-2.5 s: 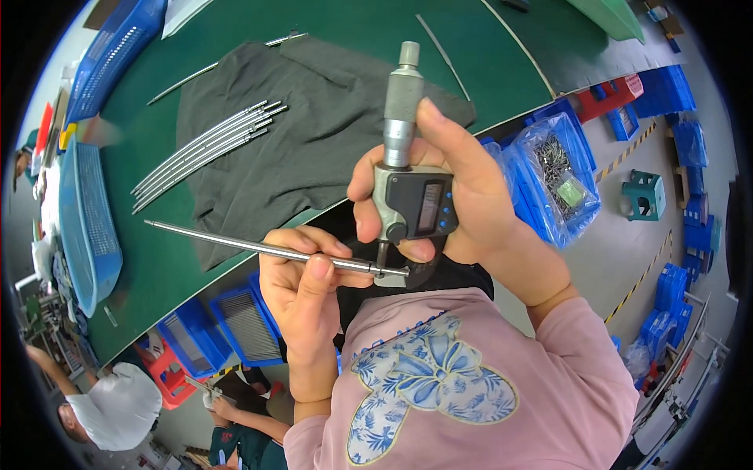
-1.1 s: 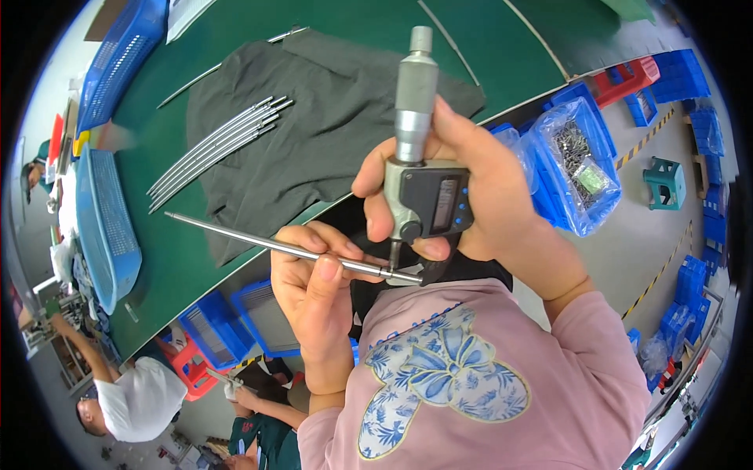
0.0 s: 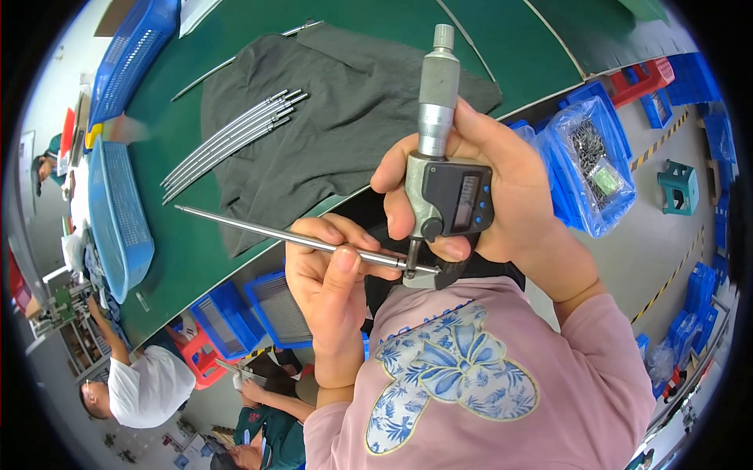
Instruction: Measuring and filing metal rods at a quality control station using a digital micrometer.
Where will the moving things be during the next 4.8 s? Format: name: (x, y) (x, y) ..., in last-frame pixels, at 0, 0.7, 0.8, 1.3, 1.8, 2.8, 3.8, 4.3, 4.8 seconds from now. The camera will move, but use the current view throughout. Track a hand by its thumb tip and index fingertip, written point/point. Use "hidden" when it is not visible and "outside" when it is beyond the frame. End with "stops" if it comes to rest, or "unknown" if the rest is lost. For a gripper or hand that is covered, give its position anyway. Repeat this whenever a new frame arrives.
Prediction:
digital micrometer: (438, 172) (429, 174) (424, 176) (437, 82) (500, 98) (465, 153) (452, 162) (453, 163) (453, 169)
thin steel rod: (306, 241) (302, 241) (299, 243) (307, 245) (345, 247) (297, 243) (295, 246) (298, 244) (302, 242)
left hand: (344, 250)/(334, 233) (344, 250)/(330, 234) (341, 253)/(327, 236) (284, 392)/(299, 383) (251, 326)/(305, 285) (336, 252)/(325, 232) (345, 254)/(328, 238) unknown
right hand: (463, 91)/(383, 182) (448, 94)/(380, 191) (446, 93)/(372, 192) (400, 99)/(382, 64) (448, 133)/(441, 98) (500, 74)/(414, 158) (477, 86)/(404, 175) (488, 76)/(403, 178) (483, 78)/(404, 182)

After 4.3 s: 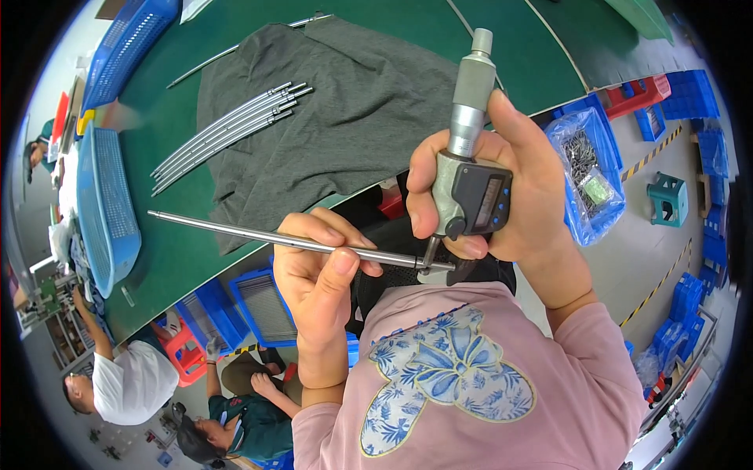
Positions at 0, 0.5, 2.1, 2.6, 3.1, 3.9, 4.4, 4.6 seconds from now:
digital micrometer: (464, 167) (465, 173) (458, 179) (453, 179) (461, 178) (452, 184) stops
thin steel rod: (299, 242) (302, 240) hidden (304, 247) (309, 247) stops
right hand: (502, 84)/(413, 179) (499, 86)/(415, 183) (490, 92)/(405, 189) (479, 103)/(405, 195) (487, 101)/(409, 189) (479, 105)/(392, 195) (489, 105)/(404, 197) (483, 110)/(407, 200)

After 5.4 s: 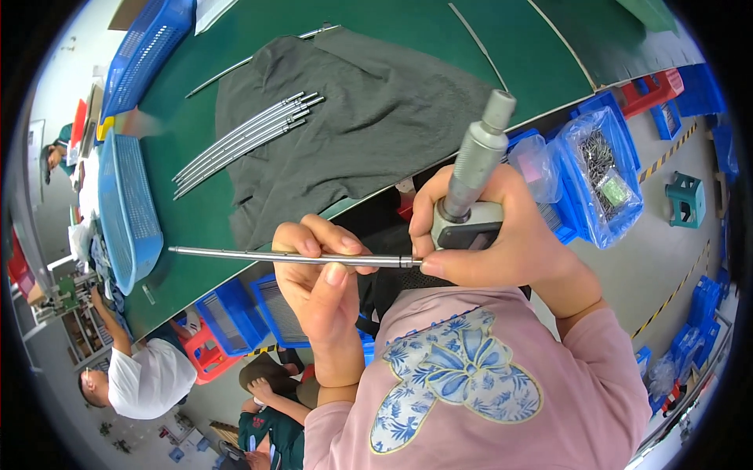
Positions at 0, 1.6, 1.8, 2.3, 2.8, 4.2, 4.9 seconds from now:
digital micrometer: (461, 209) (462, 176) (462, 176) (454, 179) (459, 184) (455, 184) (482, 150)
thin steel rod: (304, 258) (307, 262) (308, 263) (312, 261) (311, 261) (310, 261) (244, 230)
left hand: (339, 264)/(314, 244) (392, 270)/(361, 257) (392, 271)/(361, 258) (383, 272)/(353, 259) (386, 270)/(354, 259) (382, 273)/(348, 259) (327, 238)/(301, 223)
right hand: (428, 264)/(423, 232) (488, 96)/(418, 185) (488, 95)/(416, 188) (480, 99)/(407, 194) (485, 99)/(412, 197) (481, 99)/(408, 197) (506, 89)/(436, 153)

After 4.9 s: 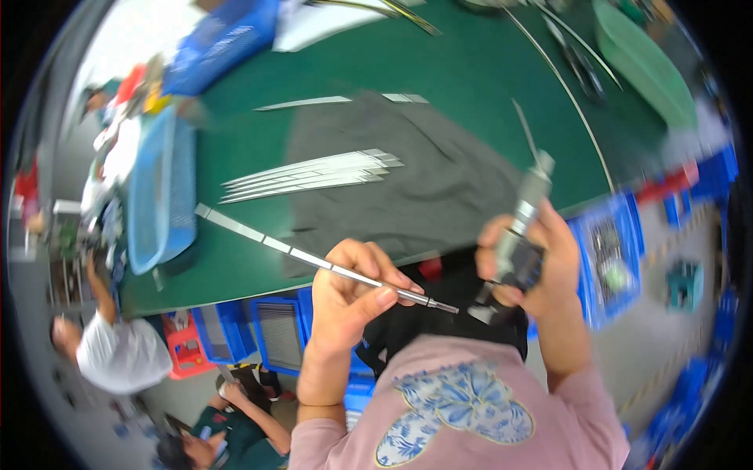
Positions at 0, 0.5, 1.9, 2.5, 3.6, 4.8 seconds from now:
digital micrometer: (519, 241) (553, 208) (545, 254) (512, 249) (508, 261) (505, 268)
thin steel rod: (320, 262) (213, 49) hidden hidden hidden hidden
thin steel rod: (340, 100) (340, 100) (257, 54) (348, 285) (357, 288) (354, 295)
left hand: (393, 286)/(371, 270) (217, 40)/(221, 43) (268, 76)/(271, 80) (383, 299)/(386, 282) (407, 309)/(401, 295) (400, 312)/(389, 300)
right hand: (546, 195)/(486, 237) (582, 186)/(535, 195) (597, 220)/(530, 226) (543, 197)/(482, 242) (542, 204)/(473, 263) (534, 213)/(469, 269)

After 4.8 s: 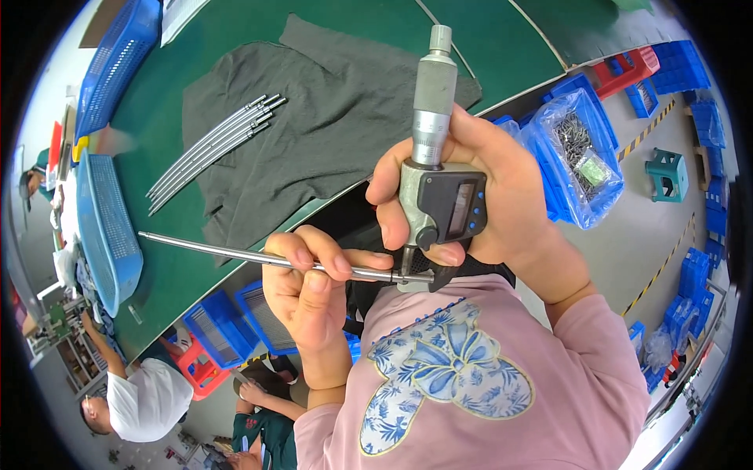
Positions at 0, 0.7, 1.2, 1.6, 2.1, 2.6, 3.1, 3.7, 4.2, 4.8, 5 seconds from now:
digital micrometer: (433, 179) (430, 184) (438, 179) (435, 180) (431, 141) (468, 78) (479, 196) (452, 144) (438, 155) (440, 158) (442, 162)
thin steel rod: (284, 262) (286, 265) (288, 263) (287, 260) (244, 224) (336, 228) (301, 207) (285, 254) stops
left hand: (319, 271)/(307, 260) (315, 277)/(302, 264) (318, 275)/(304, 261) (313, 273)/(302, 258) (288, 309)/(311, 278) (243, 323)/(324, 268) (311, 219)/(326, 173) (351, 256)/(347, 236) (356, 261)/(354, 244) (364, 260)/(358, 243) (367, 261)/(361, 244)
right hand: (455, 96)/(381, 193) (451, 102)/(378, 201) (455, 102)/(390, 198) (454, 101)/(379, 197) (419, 136)/(380, 134) (420, 87)/(419, 62) (404, 188)/(420, 164) (487, 69)/(404, 145) (460, 71)/(383, 165) (464, 74)/(385, 170) (467, 72)/(388, 178)

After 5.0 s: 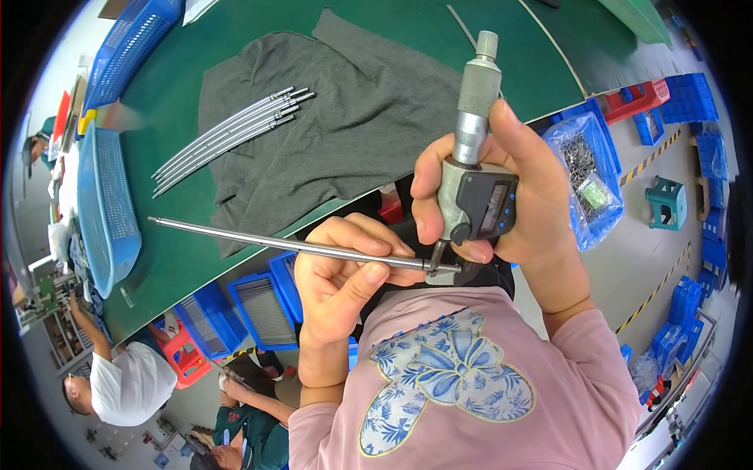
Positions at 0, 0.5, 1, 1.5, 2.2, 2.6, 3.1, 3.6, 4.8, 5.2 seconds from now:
digital micrometer: (472, 175) (460, 182) (467, 182) (463, 185) (470, 184) (460, 184) (469, 185) (457, 187) (478, 143) (521, 101)
thin steel rod: (304, 247) (303, 250) (304, 250) (303, 251) (307, 252) (306, 255) (311, 258) (308, 258) (208, 193) (118, 45)
left hand: (384, 264)/(379, 246) (374, 267)/(370, 252) (378, 269)/(373, 251) (376, 272)/(369, 253) (377, 273)/(372, 255) (371, 279)/(365, 259) (379, 282)/(369, 264) (374, 282)/(366, 264) (292, 196)/(288, 190) (109, 48)/(107, 56)
right hand: (503, 92)/(417, 184) (493, 97)/(405, 197) (499, 100)/(411, 193) (496, 101)/(406, 202) (505, 97)/(417, 201) (491, 103)/(401, 202) (495, 111)/(418, 201) (483, 109)/(402, 204) (515, 92)/(433, 143) (554, 76)/(491, 89)

